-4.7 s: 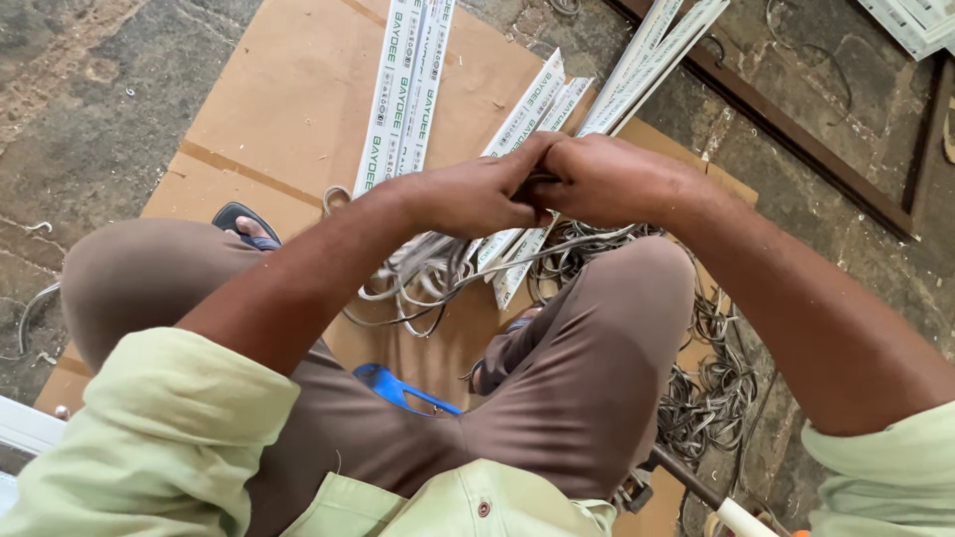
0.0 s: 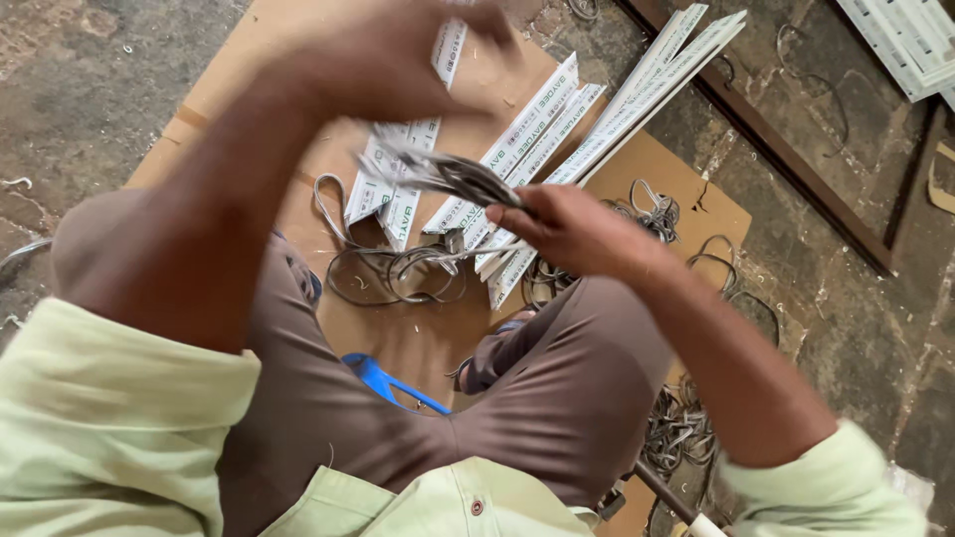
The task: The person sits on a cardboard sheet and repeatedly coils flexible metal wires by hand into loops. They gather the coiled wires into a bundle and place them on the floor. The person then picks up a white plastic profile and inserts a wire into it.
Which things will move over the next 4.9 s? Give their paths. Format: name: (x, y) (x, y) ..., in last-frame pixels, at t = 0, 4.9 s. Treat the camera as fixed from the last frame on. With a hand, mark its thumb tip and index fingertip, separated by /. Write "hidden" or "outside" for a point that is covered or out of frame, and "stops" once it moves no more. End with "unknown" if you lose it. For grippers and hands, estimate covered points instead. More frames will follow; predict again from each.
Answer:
coiled bundle of grey wire strip: (455, 179) (444, 8)
left hand: (492, 125)/(516, 4) (434, 28)/outside
right hand: (500, 220)/(523, 236) (583, 175)/(574, 165)

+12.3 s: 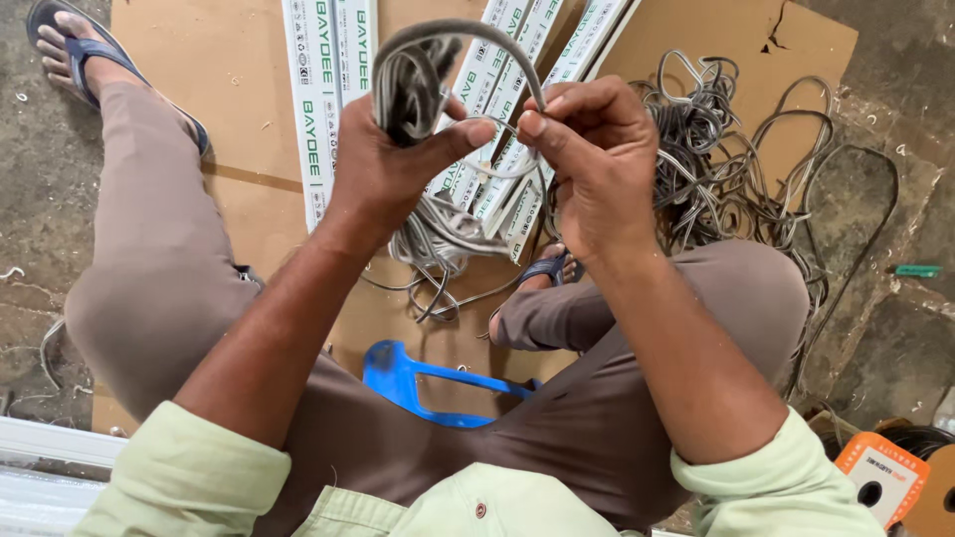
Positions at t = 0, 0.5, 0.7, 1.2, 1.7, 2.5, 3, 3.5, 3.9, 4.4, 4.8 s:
coiled bundle of grey wire strip: (415, 127) (440, 135) (440, 130) (407, 157) (408, 109) (432, 138) (442, 151) (449, 177) (472, 183) (477, 234) (525, 184)
small metal cutting blade: hidden hidden hidden hidden (496, 141) (497, 125) (504, 122) (733, 3) (575, 26) (530, 80) outside
left hand: (487, 132)/(464, 126) (505, 152)/(501, 133) (494, 152)/(482, 139) (408, 192)/(420, 172) (434, 139)/(412, 148) (457, 170)/(439, 162) (461, 184)/(450, 171) (467, 206)/(450, 205) (511, 203)/(499, 209) (523, 236)/(508, 249) (541, 205)/(508, 224)
right hand: (533, 118)/(558, 111) (478, 149)/(511, 110) (516, 73)/(522, 51) (483, 159)/(487, 168) (501, 154)/(500, 140) (533, 136)/(512, 121) (515, 125)/(524, 124) (752, 4)/(758, 16) (579, 58)/(565, 69) (555, 96)/(532, 104) (659, 29)/(629, 44)

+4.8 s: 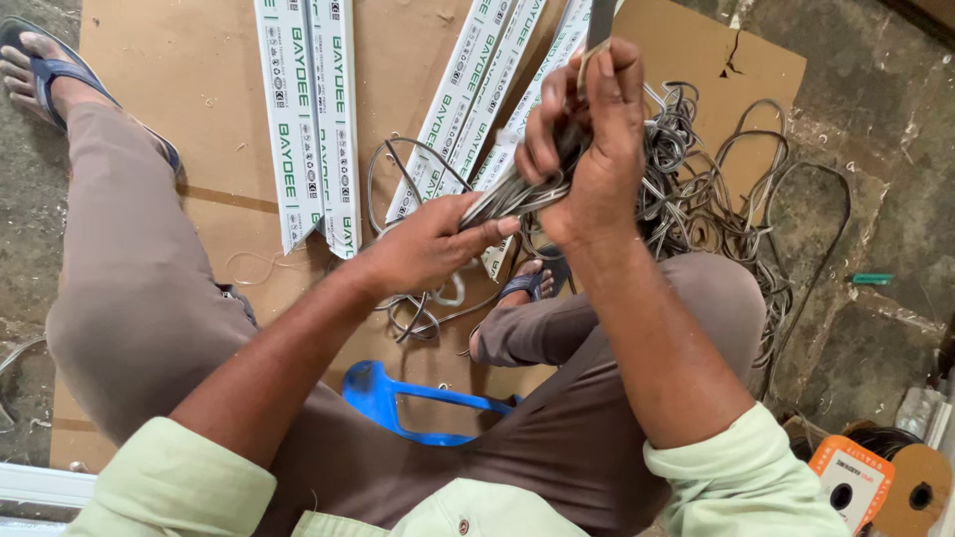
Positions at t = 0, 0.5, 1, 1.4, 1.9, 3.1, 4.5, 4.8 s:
coiled bundle of grey wire strip: (500, 206) (475, 220) (484, 210) (486, 194) (469, 200) (471, 211) (474, 214) (465, 209)
small metal cutting blade: (600, 30) (562, 182) (577, 143) (588, 117) (619, 144) outside (669, 84) (756, 95)
left hand: (517, 225)/(486, 244) (518, 197)/(484, 243) (522, 214)/(489, 248) (526, 199)/(496, 240) (503, 199)/(460, 241) (499, 227)/(468, 223) (481, 224)/(471, 225) (468, 211)/(452, 212)
right hand: (621, 63)/(594, 76) (610, 195)/(596, 184) (574, 179)/(559, 160) (638, 107)/(650, 99) (665, 144)/(668, 143) outside (706, 86)/(730, 106) (806, 111)/(805, 114)

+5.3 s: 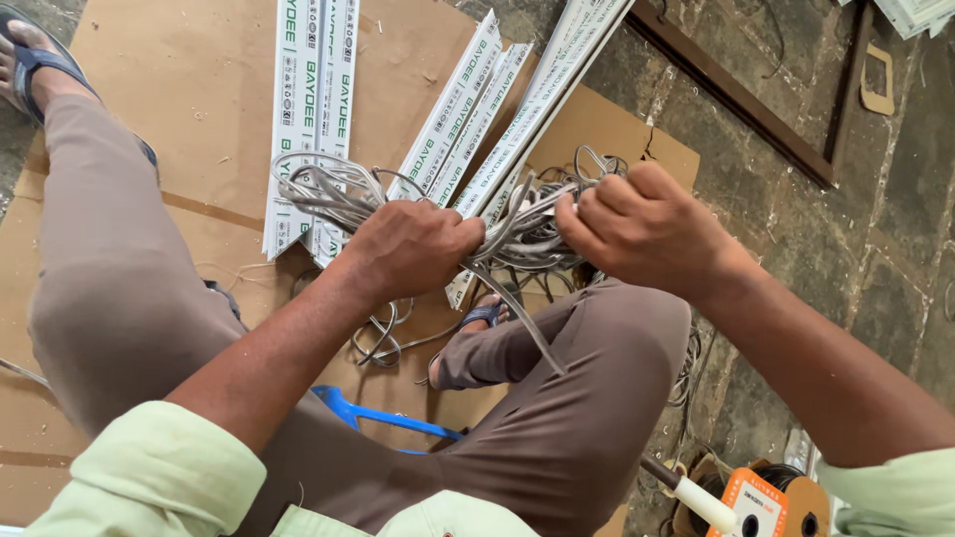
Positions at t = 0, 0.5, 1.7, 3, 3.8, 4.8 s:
coiled bundle of grey wire strip: (463, 239) (468, 253) (459, 208) (477, 268) (480, 250) (453, 219)
small metal cutting blade: (561, 195) hidden hidden (543, 121) (558, 113) (481, 132)
left hand: (460, 236)/(455, 238) (466, 260)/(455, 254) (466, 230)/(470, 224) (498, 284)/(497, 296) (510, 264)/(463, 294) (474, 241)/(451, 222)
right hand: (580, 210)/(567, 195) (698, 120)/(704, 142) (573, 156)/(574, 159) (559, 157)/(539, 157) (568, 142)/(542, 150) (482, 167)/(482, 167)

